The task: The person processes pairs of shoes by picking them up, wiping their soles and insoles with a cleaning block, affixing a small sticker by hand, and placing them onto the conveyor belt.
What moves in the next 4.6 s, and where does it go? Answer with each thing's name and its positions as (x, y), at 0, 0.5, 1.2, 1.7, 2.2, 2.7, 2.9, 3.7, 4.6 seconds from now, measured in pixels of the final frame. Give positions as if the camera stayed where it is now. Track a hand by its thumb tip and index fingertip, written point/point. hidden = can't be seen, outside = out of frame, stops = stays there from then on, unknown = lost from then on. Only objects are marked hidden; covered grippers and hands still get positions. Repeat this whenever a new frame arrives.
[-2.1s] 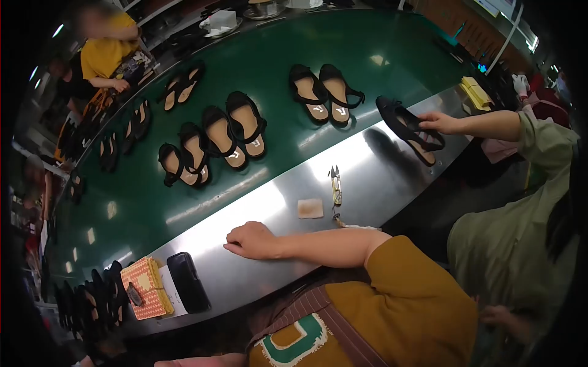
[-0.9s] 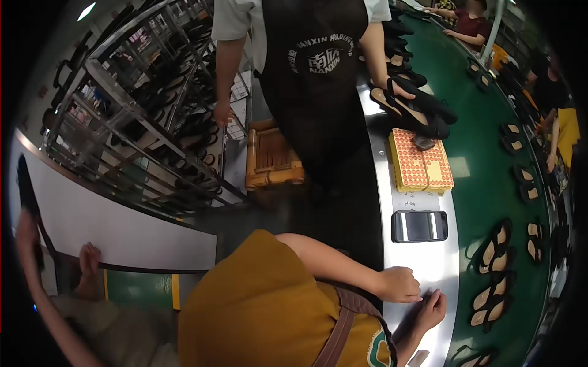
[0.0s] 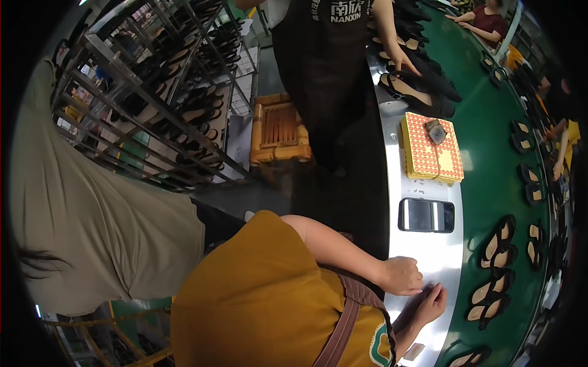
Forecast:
black slingback shoe: (490, 289) (490, 289) (490, 289) (462, 297) (427, 293) (427, 294) (428, 292) (429, 283) (430, 294)
black slingback shoe: (488, 309) (488, 309) (488, 309) (458, 330) (426, 329) (429, 335) (429, 335) (429, 338) (440, 342)
left hand: (416, 293)/(409, 285) (416, 293)/(409, 286) (417, 296)/(413, 291) (450, 280)/(445, 289) (451, 302)/(453, 286) (447, 304)/(451, 291) (447, 306)/(450, 293) (450, 292)/(449, 295) (453, 293)/(447, 315)
right hand: (441, 284)/(432, 291) (441, 284)/(431, 292) (481, 316)/(491, 316) (475, 320)/(472, 332) (433, 337)/(448, 338) outside outside (430, 351)/(437, 352) (435, 361)/(451, 354)

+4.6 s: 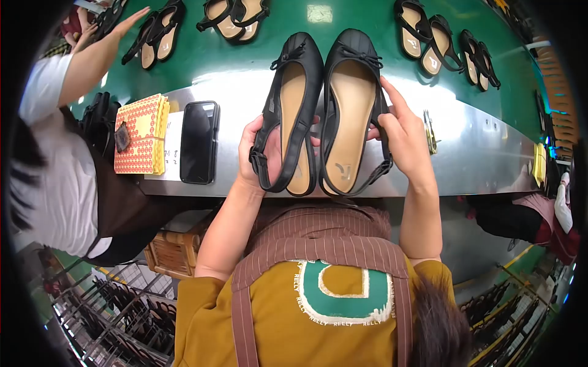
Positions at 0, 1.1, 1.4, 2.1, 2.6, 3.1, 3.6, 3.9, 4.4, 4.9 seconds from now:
black slingback shoe: (294, 115) (287, 117) (293, 117) (304, 113) (319, 122) (304, 115) (307, 113) (325, 117) (334, 124) (308, 91)
black slingback shoe: (351, 112) (346, 116) (352, 116) (362, 110) (368, 120) (350, 114) (364, 126) (360, 146) stops
left hand: (261, 115)/(304, 108) (268, 127)/(283, 103) (266, 125)/(289, 108) (284, 120)/(276, 94) (326, 127)/(334, 117) (319, 121)/(330, 133) (318, 147)/(315, 110) (329, 154)/(317, 108) (324, 160)/(299, 99) (281, 119)/(270, 74)
right hand: (386, 117)/(382, 82) (364, 129)/(386, 85) (385, 127)/(383, 89) (389, 126)/(383, 88) (357, 142)/(354, 103) (345, 136)/(344, 94) (384, 128)/(403, 85) (396, 69)/(379, 34) (413, 75)/(386, 73) (339, 109)/(340, 54)

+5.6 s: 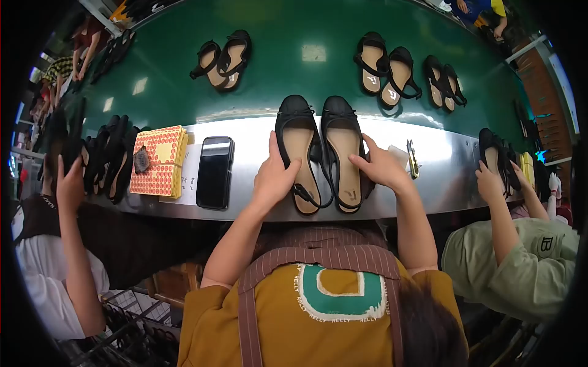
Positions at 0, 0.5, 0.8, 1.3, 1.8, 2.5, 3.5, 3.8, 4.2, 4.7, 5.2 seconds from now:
black slingback shoe: (299, 153) (307, 144) (307, 145) (302, 151) (294, 133) (300, 132) (304, 133) (303, 135) (305, 135) (299, 134) (306, 136)
black slingback shoe: (343, 153) (343, 145) (348, 144) (337, 143) (327, 126) (331, 122) (333, 124) (335, 127) (338, 126) (333, 126) (343, 135)
small pale cleaning block: (398, 155) (398, 155) (398, 155) (398, 155) (396, 148) (337, 170) (348, 182) (353, 184) (348, 164) (390, 169) (385, 164)
left hand: (296, 160)/(268, 134) (315, 152)/(314, 140) (320, 149)/(323, 147) (321, 152)/(337, 166) (308, 130)/(323, 140) (298, 129)/(320, 129) (298, 130)/(320, 128) (305, 132)/(315, 125) (307, 132)/(316, 126) (315, 137)/(328, 136) (331, 132)/(342, 134)
right hand: (354, 155)/(367, 133) (339, 156)/(331, 147) (338, 162)/(335, 136) (343, 165)/(339, 140) (392, 155)/(398, 151) (332, 172)/(346, 178) (342, 189)/(355, 192) (349, 186)/(361, 188) (343, 167)/(356, 171) (387, 170)/(399, 177) (372, 130)/(381, 102)

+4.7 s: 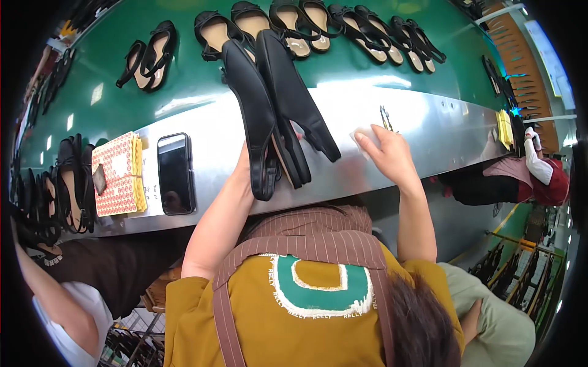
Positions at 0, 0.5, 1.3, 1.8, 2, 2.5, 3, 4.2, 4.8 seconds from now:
black slingback shoe: (254, 115) (259, 117) (278, 128) (264, 149) (268, 158) (270, 141) hidden (266, 132) (266, 132)
black slingback shoe: (290, 99) (301, 110) (319, 122) (313, 129) (318, 135) (352, 132) (245, 170) (184, 202) (264, 222)
small red sticker: hidden hidden hidden hidden hidden hidden hidden (120, 151) (236, 267)
left hand: (271, 116)/(286, 112) (287, 110)/(301, 109) (297, 136)/(303, 125) (302, 143)/(304, 125) (293, 140)/(298, 128) (263, 147)/(231, 121) (276, 250)/(158, 153) (201, 255)/(110, 196) (290, 268)/(184, 201)
right hand: (358, 140)/(373, 146) (336, 101)/(343, 66) (336, 66)/(330, 48) (332, 182)/(325, 77) (329, 195)/(321, 85) (366, 156)/(335, 77) (183, 76)/(175, 85) (119, 152)/(123, 144) (227, 275)/(253, 246)

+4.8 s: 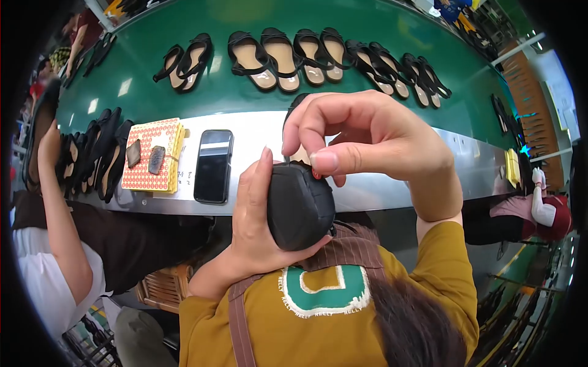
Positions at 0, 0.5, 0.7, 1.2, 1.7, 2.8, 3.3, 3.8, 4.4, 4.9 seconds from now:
black slingback shoe: (300, 142) (300, 142) (300, 142) (315, 52) (294, 0) hidden hidden hidden hidden hidden
black slingback shoe: (300, 204) (297, 137) (382, 149) (357, 55) (324, 0) hidden hidden hidden hidden hidden
black slingback shoe: (251, 61) (251, 61) (251, 61) (251, 61) (244, 62) (298, 153) (301, 155) (304, 149) (310, 152) (304, 152)
black slingback shoe: (280, 60) (280, 60) (280, 60) (280, 60) (275, 59) (344, 151) (350, 150) (356, 144) (361, 146) (346, 152)
left hand: (323, 235)/(263, 147) (379, 226)/(341, 111) (313, 120)/(270, 90) (296, 38)/(282, 24) (287, 70)/(271, 71) (283, 155)/(292, 137) (291, 156)/(300, 138) (294, 150)/(282, 125) (291, 151)/(301, 128) (298, 148)/(282, 132)
right hand: (314, 170)/(327, 163) (353, 192)/(333, 131) (391, 163)/(386, 143) (373, 47)/(370, 41) (380, 153)/(378, 145) (374, 149)/(366, 123) (379, 148)/(377, 120) (380, 148)/(377, 123) (384, 145)/(370, 126) (356, 152)/(368, 136)

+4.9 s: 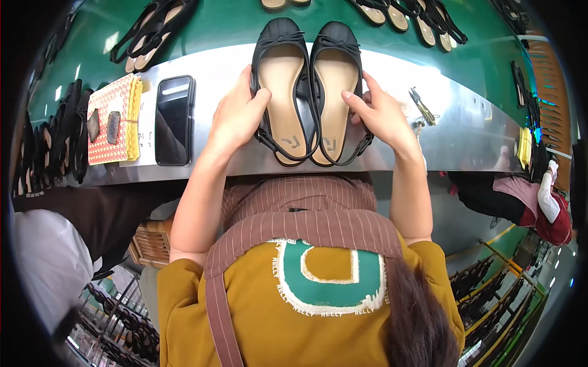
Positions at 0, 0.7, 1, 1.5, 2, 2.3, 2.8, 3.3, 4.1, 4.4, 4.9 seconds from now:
black slingback shoe: (282, 92) (287, 84) (291, 78) (290, 78) (276, 71) (274, 72) (304, 114) (319, 133) (251, 86) stops
black slingback shoe: (334, 94) (346, 84) (336, 79) (371, 83) (390, 88) (383, 81) (387, 95) (387, 95) (329, 89) (349, 137) (364, 158)
left hand: (263, 92)/(248, 70) (308, 87)/(319, 93) (318, 86)/(325, 84) (301, 111)/(295, 70) (268, 85)/(233, 56) (273, 92)/(230, 67) (284, 128)/(261, 88) (266, 134)/(280, 89) (317, 104)/(275, 42) (345, 135)/(343, 94) (356, 153)/(365, 117)
right hand: (346, 97)/(365, 76) (332, 100)/(330, 70) (328, 106)/(329, 63) (350, 119)/(349, 82) (373, 102)/(407, 85) (365, 101)/(397, 80) (462, 130)/(444, 96) (446, 156)/(436, 138) (365, 106)/(373, 64) (458, 132)/(435, 102) (450, 170)/(428, 144)

